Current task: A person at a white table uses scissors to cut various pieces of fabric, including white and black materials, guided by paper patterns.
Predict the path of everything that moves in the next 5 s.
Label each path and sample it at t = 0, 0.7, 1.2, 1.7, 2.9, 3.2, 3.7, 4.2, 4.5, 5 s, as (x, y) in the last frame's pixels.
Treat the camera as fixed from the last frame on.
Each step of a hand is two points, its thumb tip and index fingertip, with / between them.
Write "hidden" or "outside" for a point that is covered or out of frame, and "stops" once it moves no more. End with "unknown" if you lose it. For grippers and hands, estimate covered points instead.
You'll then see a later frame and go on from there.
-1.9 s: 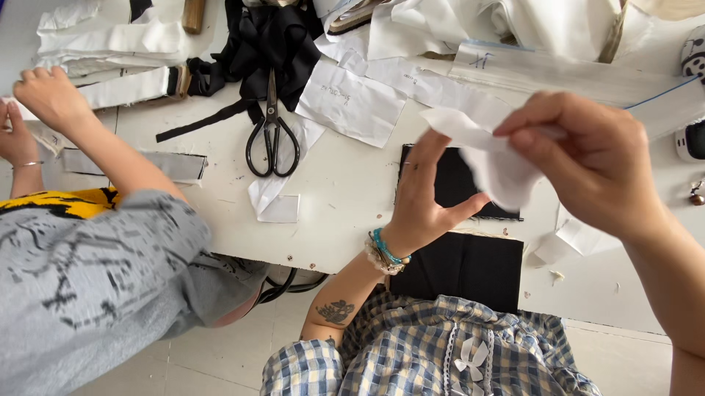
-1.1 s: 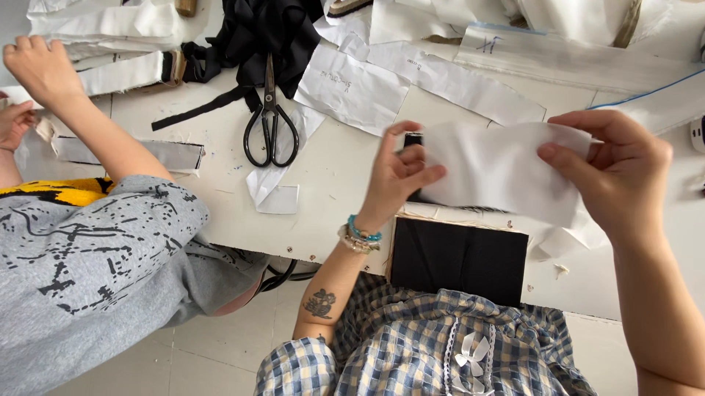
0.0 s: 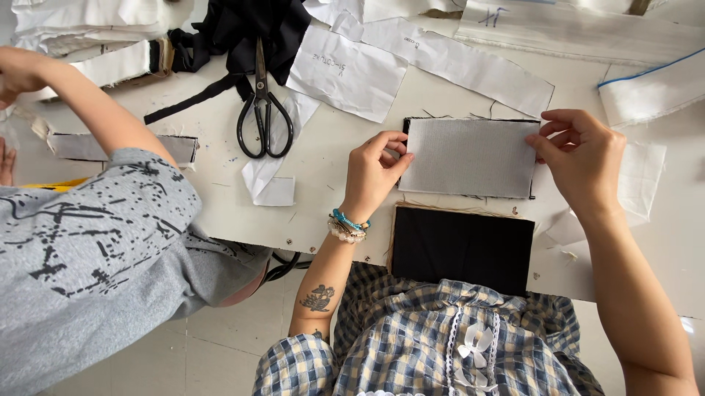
black fabric rectangle: (463, 249) (463, 249) (463, 249) (459, 250) (470, 170) (473, 157) (448, 156) (514, 167) (496, 152) (470, 156)
left hand: (410, 156)/(405, 142) (422, 232)/(416, 205) (417, 216)/(411, 216) (415, 214)/(413, 210) (410, 149)/(402, 141) (422, 163)/(421, 144) (430, 175)/(435, 130) (502, 204)/(530, 132) (442, 170)/(450, 124) (415, 169)/(422, 136)
right hand: (533, 138)/(543, 122) (508, 242)/(509, 219) (516, 219)/(514, 230) (516, 223)/(515, 226) (540, 141)/(545, 156) (547, 125)/(552, 141) (519, 151)/(542, 128) (533, 172)/(509, 149) (544, 154)/(570, 128) (512, 152)/(545, 130)

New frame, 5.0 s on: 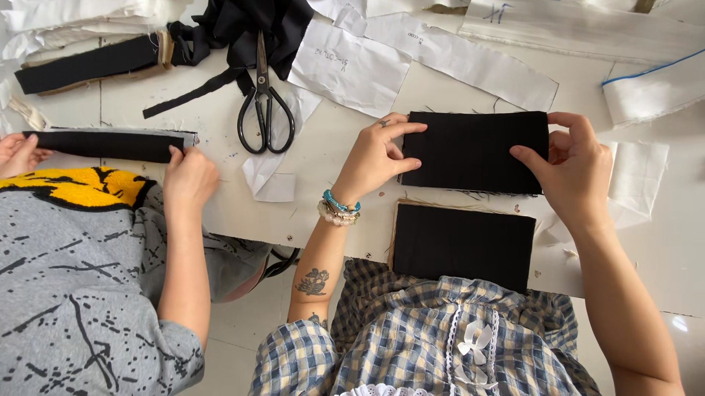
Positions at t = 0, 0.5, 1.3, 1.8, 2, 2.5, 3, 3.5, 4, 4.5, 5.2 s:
black fabric rectangle: (474, 152) (469, 153) (468, 154) (465, 156) (465, 158) stops
white interfacing rectangle: hidden hidden hidden hidden hidden hidden hidden hidden (487, 213) (489, 163) (498, 169)
left hand: (418, 164)/(425, 131) (414, 163)/(424, 133) (414, 161)/(424, 130) (413, 153)/(414, 123) (414, 160)/(414, 126) (419, 224)/(415, 201) (411, 218)/(411, 205) (398, 209)/(403, 206) (452, 249)/(444, 153) (460, 182)/(453, 147) (441, 183)/(448, 183)
right hand: (516, 149)/(550, 126) (509, 151)/(541, 131) (518, 153)/(545, 135) (524, 148)/(528, 139) (534, 137)/(537, 127) (513, 239)/(513, 215) outside outside (495, 176)/(501, 165) (526, 179)/(538, 154) (563, 156)/(586, 136)

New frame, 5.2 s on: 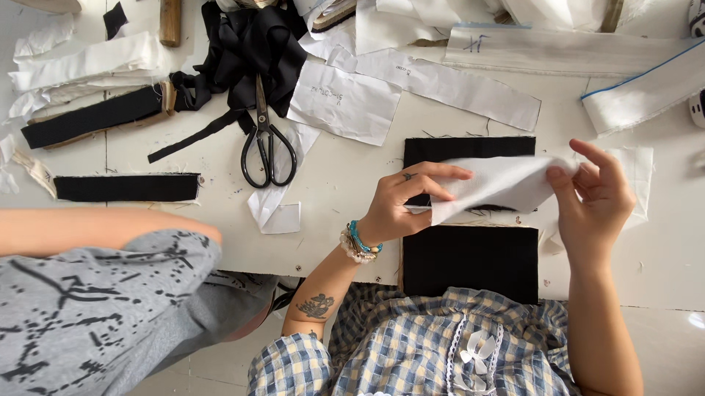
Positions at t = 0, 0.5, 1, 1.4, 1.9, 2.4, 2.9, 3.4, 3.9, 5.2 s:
white interfacing rectangle: (496, 185) (474, 171) (472, 173) (470, 171) stops
black fabric rectangle: (470, 262) (470, 262) (470, 262) (470, 262) (470, 262) (470, 262) (470, 262) (470, 262) (468, 247) (474, 170)
left hand: (443, 202)/(450, 202) (426, 183)/(432, 179) (416, 179)/(416, 165) (416, 177)/(414, 162) (416, 178)/(413, 158) (412, 175)/(411, 153) (445, 235)/(437, 214) (428, 228)/(426, 233) (418, 221)/(413, 213) (408, 178)/(420, 151)
right hand: (555, 166)/(573, 146) (523, 163)/(529, 145) (529, 162)/(542, 141) (525, 159)/(539, 140) (522, 161)/(538, 141) (534, 155)/(556, 131) (499, 235)/(498, 205) (510, 232)/(512, 234) (527, 236)/(531, 216) (542, 147)/(553, 144)

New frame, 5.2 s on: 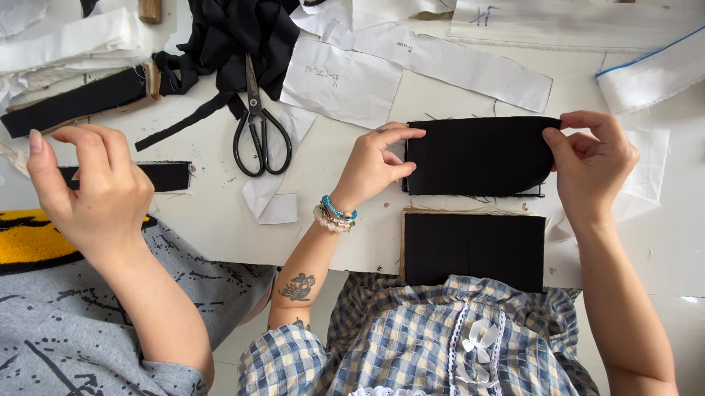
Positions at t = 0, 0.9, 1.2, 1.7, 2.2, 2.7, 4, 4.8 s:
black fabric rectangle: (479, 156) (476, 155) (480, 146) (470, 117) (477, 159) (474, 161) (472, 161) (482, 180)
left hand: (410, 166)/(423, 137) (409, 164)/(423, 138) (410, 156)/(418, 122) (370, 129)/(366, 91) (406, 162)/(416, 131) (407, 166)/(418, 137) (406, 163)/(415, 134) (411, 149)/(409, 130)
right hand: (552, 131)/(564, 128) (536, 154)/(548, 135) (547, 141)/(567, 131) (546, 95)/(559, 87) (542, 157)/(544, 146) (539, 155)/(536, 147) (538, 157)/(539, 148) (558, 2)/outside

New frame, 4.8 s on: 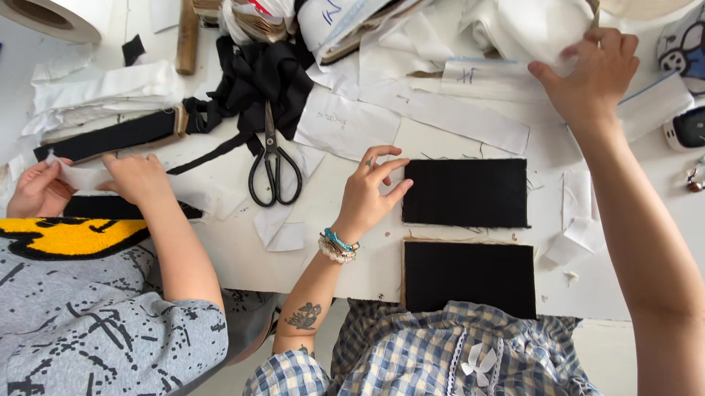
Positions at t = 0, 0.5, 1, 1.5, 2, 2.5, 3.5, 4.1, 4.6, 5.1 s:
creased white interfacing strip: hidden (408, 210) (432, 194) (449, 178) (429, 164) (369, 135) (469, 190) (462, 178) stops
left hand: (410, 181)/(409, 164) (416, 230)/(415, 156) (432, 220)/(438, 217) (415, 176)/(398, 149) (383, 162)/(380, 147) (347, 147)/(342, 143) (418, 199)/(421, 167) (414, 198)/(418, 174) (416, 200)/(413, 175) (413, 193)/(407, 176)
right hand: (530, 65)/(562, 59) (475, 204)/(466, 199) (485, 178)/(496, 175) (506, 174)/(527, 173) (501, 195)/(510, 181) (601, 235)/(608, 236) (504, 193)/(514, 199) (519, 174)/(523, 178) (519, 172)/(525, 171) (515, 172)/(521, 172)

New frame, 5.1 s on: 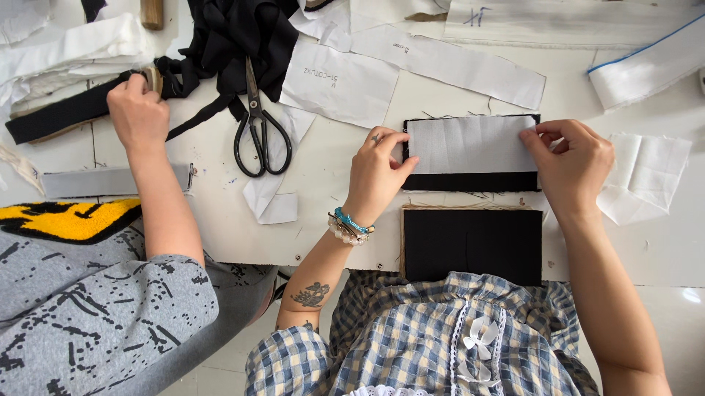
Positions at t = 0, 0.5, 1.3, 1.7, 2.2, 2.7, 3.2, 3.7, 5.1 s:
creased white interfacing strip: (471, 144) (490, 157) stops
folded white interfacing scrap: (642, 175) (638, 188) (504, 220) (496, 209) (465, 187) (512, 141) (505, 141) (474, 176) (475, 187)
left hand: (414, 159)/(407, 141) (409, 153)/(406, 138) (514, 222)/(517, 218) (504, 201)/(511, 192) (468, 172)/(473, 168) (440, 147)/(451, 137) (431, 149)/(441, 148) (418, 187)/(426, 191) (418, 193)/(421, 203)
right hand: (528, 132)/(534, 132) (619, 224)/(649, 192) (529, 224)/(518, 213) (509, 211)/(513, 201) (468, 210)/(482, 172) (572, 137)/(572, 133) (561, 144)/(553, 145) (531, 191)/(521, 191) (521, 198)/(518, 205)

